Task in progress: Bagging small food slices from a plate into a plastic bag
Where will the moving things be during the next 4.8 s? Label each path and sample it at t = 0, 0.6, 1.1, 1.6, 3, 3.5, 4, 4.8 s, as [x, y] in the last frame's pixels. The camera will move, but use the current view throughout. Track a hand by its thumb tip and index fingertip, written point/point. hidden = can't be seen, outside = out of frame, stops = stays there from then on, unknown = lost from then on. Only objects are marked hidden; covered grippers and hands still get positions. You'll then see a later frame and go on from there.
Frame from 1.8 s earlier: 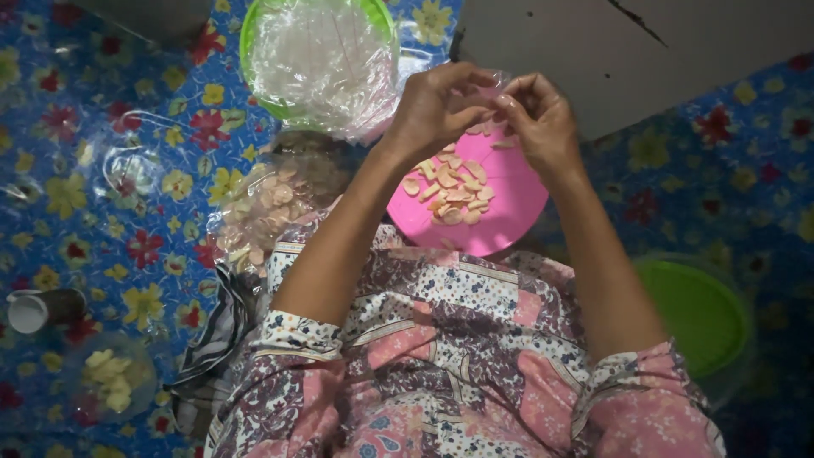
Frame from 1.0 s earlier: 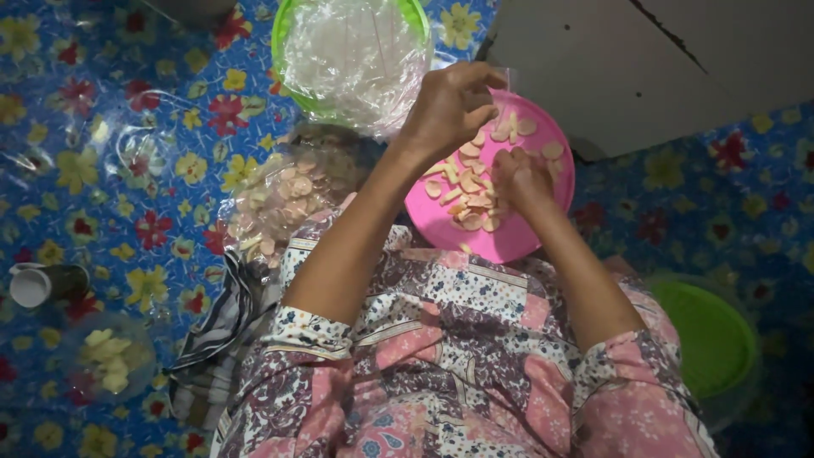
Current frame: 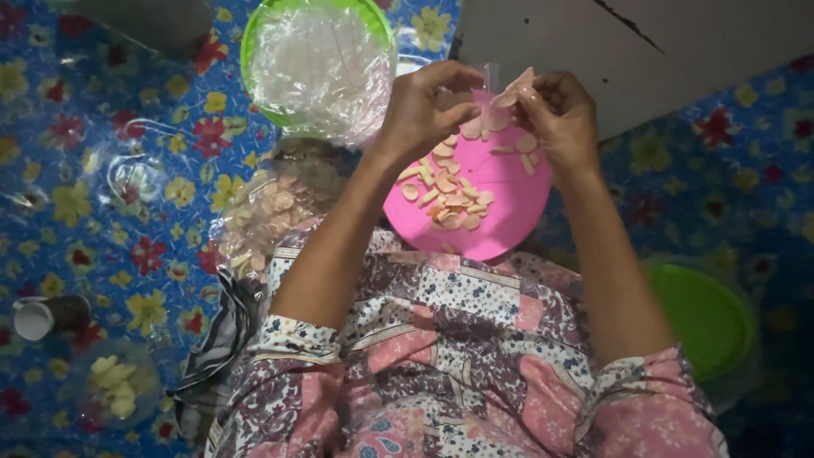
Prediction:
small clear plastic bag: [485, 100] [498, 107] [488, 103] [483, 112] [475, 115] [482, 103] [421, 106] [266, 205]
pinch of pink sausage slices: [511, 97] [504, 114] [485, 106] [482, 122] [471, 121] [480, 115] [422, 111] [272, 203]
left hand: [478, 108]/[480, 80] [490, 117]/[499, 85] [491, 120]/[487, 51] [480, 119]/[479, 110] [470, 88]/[461, 99] [479, 74]/[475, 90] [404, 73]/[405, 79] [266, 219]/[241, 203]
right hand: [521, 90]/[531, 87] [508, 103]/[504, 92] [512, 99]/[519, 98] [496, 105]/[494, 107] [497, 103]/[504, 112] [521, 89]/[523, 103] [550, 65]/[552, 80] [545, 77]/[550, 91]

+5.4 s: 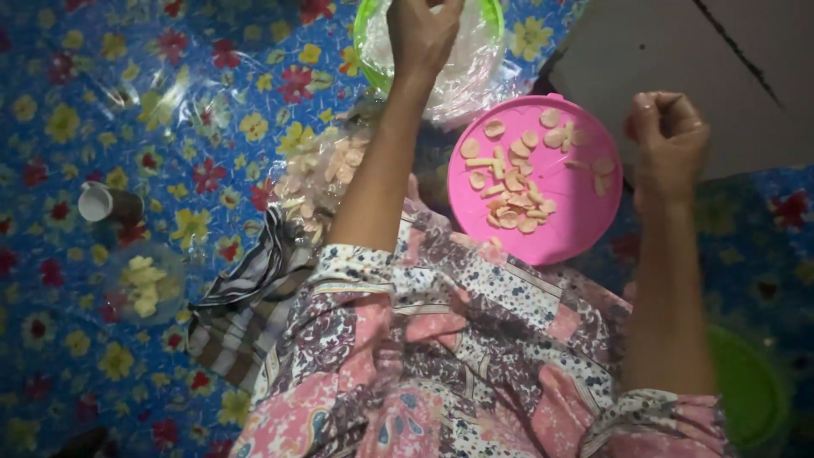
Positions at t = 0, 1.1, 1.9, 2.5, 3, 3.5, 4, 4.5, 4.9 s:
small clear plastic bag: hidden hidden [424, 6] [419, 25] [551, 124] [604, 110] [624, 120] [607, 119] [621, 143]
left hand: outside [434, 39]/outside [391, 9]/[393, 2] outside [543, 100]/[546, 87] [535, 69]/[536, 68] [514, 125]/[523, 90] [594, 125]/[600, 110] [625, 130]/[630, 121]
right hand: [642, 97]/[644, 111] [625, 100]/[625, 112] [621, 102]/[620, 112] [615, 102]/[614, 104] [595, 113]/[590, 121] [663, 111]/[664, 119] [659, 107]/[660, 106] [622, 127]/[623, 120] [630, 145]/[631, 136]

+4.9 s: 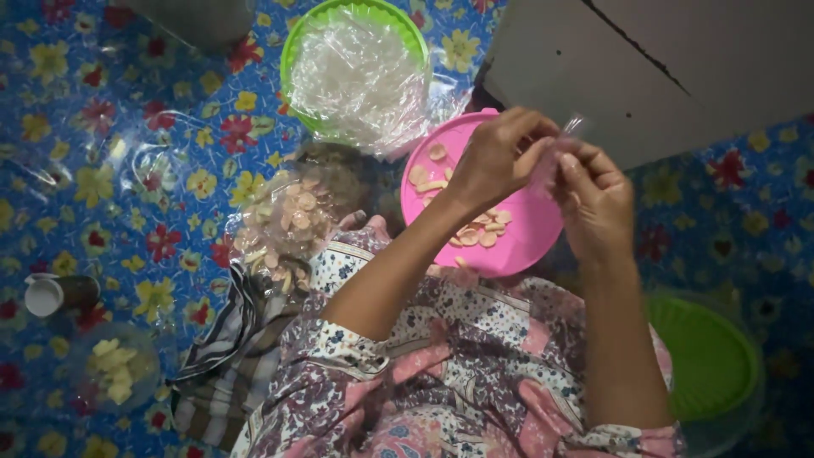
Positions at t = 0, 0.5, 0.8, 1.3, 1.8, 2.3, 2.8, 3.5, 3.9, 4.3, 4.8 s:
small clear plastic bag: [555, 155] [550, 119] [541, 144] [535, 154] [541, 150] [506, 146] [508, 157] [517, 149] [525, 151] [524, 151] [503, 150]
pinch of pale food slices: hidden hidden hidden hidden hidden hidden [488, 219] [526, 159] [530, 158] [522, 157] hidden
left hand: [555, 143]/[557, 134] [557, 139]/[553, 130] [545, 143]/[539, 136] [524, 139]/[517, 142] [520, 148]/[527, 114] [499, 154]/[502, 137] [505, 170]/[508, 147] [510, 163]/[516, 140] [515, 167]/[521, 140] [526, 167]/[527, 141] [499, 149]/[504, 135]
right hand: [563, 155]/[562, 146] [552, 146]/[553, 142] [535, 152]/[538, 147] [549, 151]/[534, 155] [549, 159]/[542, 158] [517, 186]/[509, 178] [492, 202]/[492, 225] [527, 164]/[525, 150] [534, 160]/[531, 148] [542, 152]/[529, 144] [512, 157]/[513, 150]

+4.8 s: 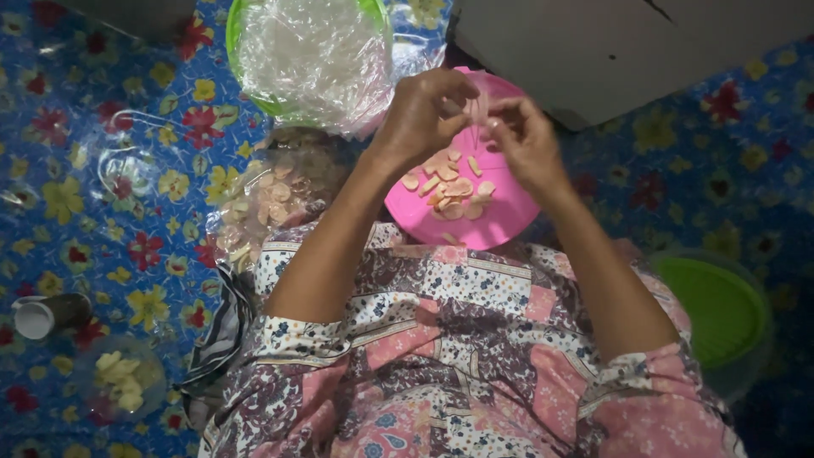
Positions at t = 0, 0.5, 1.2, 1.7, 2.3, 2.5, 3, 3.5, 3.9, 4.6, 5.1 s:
small clear plastic bag: [477, 114] [463, 111] [465, 118] [468, 115] [486, 107] [489, 114] [493, 112] [493, 109] stops
pinch of pink sausage slices: hidden hidden [451, 184] [488, 109] [518, 102] [510, 106] [509, 108] [495, 110] [494, 119] stops
left hand: [473, 114]/[476, 98] [460, 118]/[462, 101] [460, 118]/[465, 105] [461, 116]/[468, 100] [479, 114]/[480, 89] [487, 121]/[488, 99] [489, 121]/[489, 99] [488, 126]/[493, 70] [484, 109]/[493, 72] [490, 117]/[500, 77] [491, 118]/[505, 76]
right hand: [489, 120]/[489, 113] [454, 180]/[453, 165] [444, 183]/[453, 179] [494, 104]/[503, 101] [530, 94]/[539, 96] [518, 98]/[528, 98] [516, 99]/[528, 99] [494, 123]/[502, 94] [498, 113]/[500, 103] [506, 106]/[505, 107] [504, 108]/[507, 105]

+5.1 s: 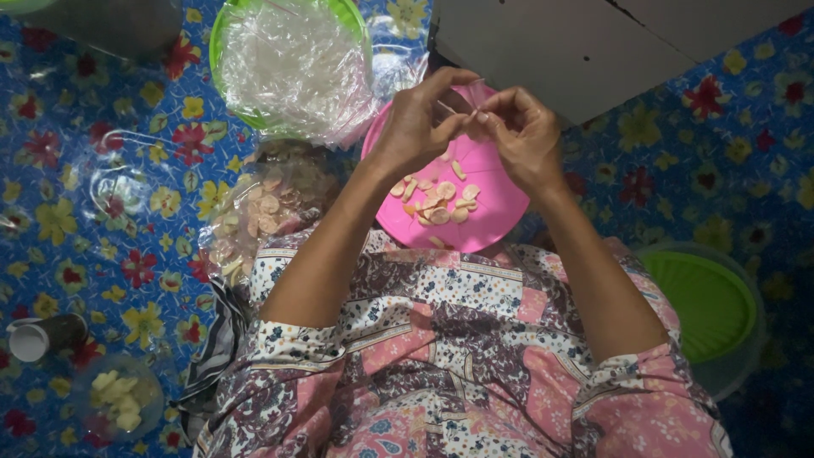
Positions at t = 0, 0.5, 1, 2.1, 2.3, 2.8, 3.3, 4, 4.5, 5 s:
small clear plastic bag: [471, 109] [468, 107] [443, 105] [447, 109] [455, 111] [468, 112] [480, 111] [467, 117] [480, 117] [477, 101]
pinch of pink sausage slices: [473, 126] [470, 127] [439, 126] [443, 133] [449, 134] hidden hidden hidden hidden hidden
left hand: [467, 122]/[478, 81] [462, 106]/[470, 70] [429, 106]/[438, 71] [436, 114]/[447, 84] [442, 115]/[456, 84] [463, 129]/[470, 90] [488, 111]/[479, 69] [465, 91]/[464, 96] [484, 94]/[481, 100] [467, 68]/[469, 81]
right hand: [480, 112]/[483, 109] [484, 110]/[490, 106] [474, 120]/[473, 111] [484, 111]/[487, 108] [481, 112]/[484, 111] [483, 114]/[480, 112] [491, 107]/[498, 101] [476, 121]/[494, 98] [494, 108]/[497, 110] [503, 90]/[504, 98]

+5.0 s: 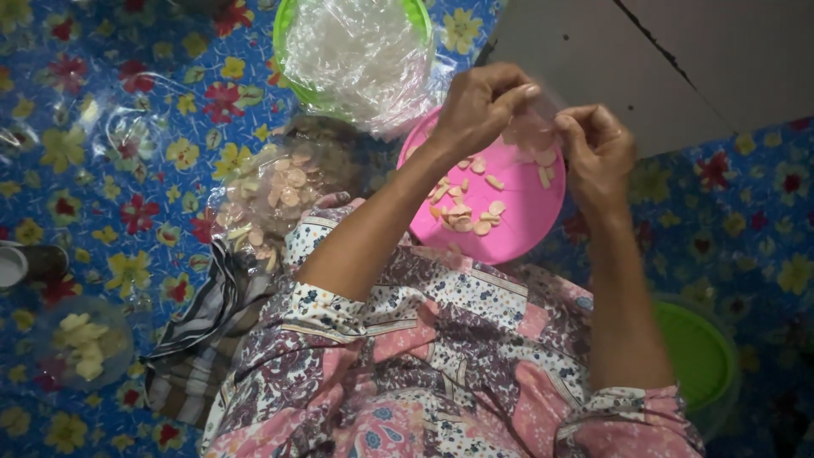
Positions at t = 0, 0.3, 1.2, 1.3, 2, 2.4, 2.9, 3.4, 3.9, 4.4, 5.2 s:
small clear plastic bag: [534, 121] [533, 112] [326, 134] [291, 157] hidden hidden hidden hidden hidden hidden hidden
small clear plastic bag: hidden hidden hidden hidden hidden hidden hidden [455, 146] [524, 152] [538, 141] [550, 123]
left hand: [534, 88]/[531, 101] [526, 77]/[519, 95] [294, 105]/[285, 90] [256, 146]/[248, 129] [387, 84]/[390, 64] [423, 94]/[442, 92] [430, 123]/[432, 117] [460, 150]/[476, 137] [538, 156]/[553, 136] [540, 121]/[547, 96] [550, 130]/[552, 132]
right hand: [561, 116]/[560, 124] [567, 112]/[566, 122] [594, 147]/[600, 137] [585, 159]/[587, 152] [550, 161]/[551, 152] [529, 161]/[533, 153] [519, 172]/[520, 156] [535, 157]/[540, 141] [531, 165]/[533, 158] [552, 146]/[547, 143] [538, 143]/[545, 141]

